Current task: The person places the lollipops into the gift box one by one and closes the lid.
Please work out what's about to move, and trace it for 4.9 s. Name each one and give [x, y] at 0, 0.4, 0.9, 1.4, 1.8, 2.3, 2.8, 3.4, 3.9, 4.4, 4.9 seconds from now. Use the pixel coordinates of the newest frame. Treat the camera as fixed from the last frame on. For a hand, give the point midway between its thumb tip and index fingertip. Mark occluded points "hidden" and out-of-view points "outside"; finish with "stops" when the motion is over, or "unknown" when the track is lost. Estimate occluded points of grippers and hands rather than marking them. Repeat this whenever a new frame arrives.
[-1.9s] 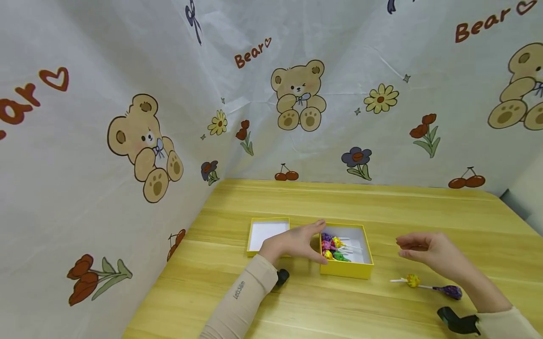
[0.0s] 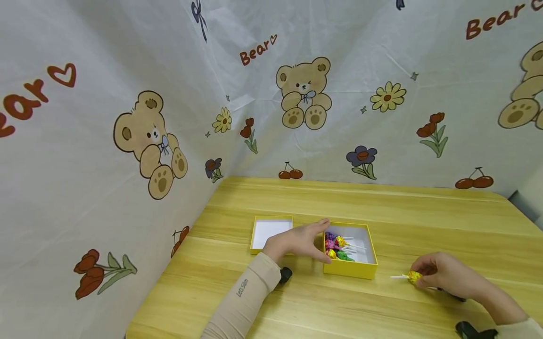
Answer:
yellow lollipop: [413, 276] [417, 270] [415, 266] [415, 258] [413, 256] [407, 252] [399, 249] [387, 244] [371, 236] [356, 232] [343, 231]
right hand: [419, 279] [419, 272] [417, 266] [417, 258] [416, 254] [409, 251] [401, 249] [390, 244] [374, 238] [360, 235] [347, 231]

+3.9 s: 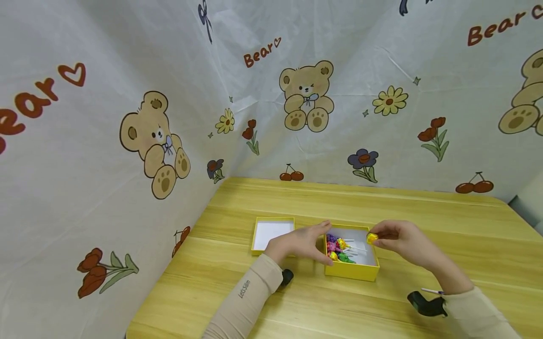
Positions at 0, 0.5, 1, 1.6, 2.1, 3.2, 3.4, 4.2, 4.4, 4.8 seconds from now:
yellow lollipop: [372, 238] [358, 234] [345, 233] [337, 234] [334, 237] stops
right hand: [376, 240] [361, 237] [349, 234] [341, 236] [338, 238] [344, 236] [351, 239] [391, 250] [403, 256] [420, 265]

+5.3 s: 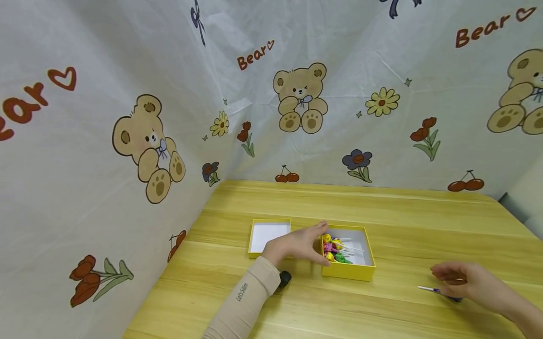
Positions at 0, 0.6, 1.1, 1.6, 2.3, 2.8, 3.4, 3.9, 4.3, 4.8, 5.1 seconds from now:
purple lollipop: [451, 295] [451, 293] [451, 293] [447, 292] [445, 285] [443, 278] [439, 269] [430, 265] [423, 262] [414, 257] [408, 253]
right hand: [440, 280] [454, 291] [456, 295] [453, 295] [451, 286] [446, 276] [440, 266] [433, 261] [428, 260] [415, 257] [410, 254]

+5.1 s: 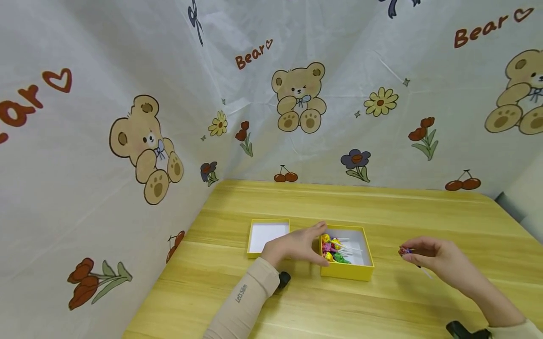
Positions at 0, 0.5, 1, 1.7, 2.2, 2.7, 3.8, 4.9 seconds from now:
purple lollipop: [406, 253] [385, 244] [360, 240] [342, 247] [338, 253] [338, 256] hidden hidden
right hand: [408, 254] [386, 246] [362, 241] [345, 249] [343, 256] [342, 258] [307, 235] [291, 237]

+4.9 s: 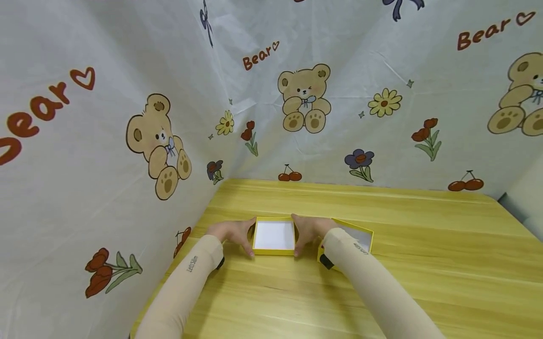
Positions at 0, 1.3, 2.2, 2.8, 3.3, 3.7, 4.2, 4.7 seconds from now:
yellow box lid: [275, 235] [288, 208] [310, 188] [336, 197] [346, 220] [348, 229] [349, 233] [349, 236]
left hand: [259, 237] [268, 193] [292, 181] [321, 198] [336, 225] [337, 236] [338, 242] [338, 244]
right hand: [296, 234] [309, 204] [325, 184] [360, 199] [366, 232] [368, 243] [370, 248] [370, 250]

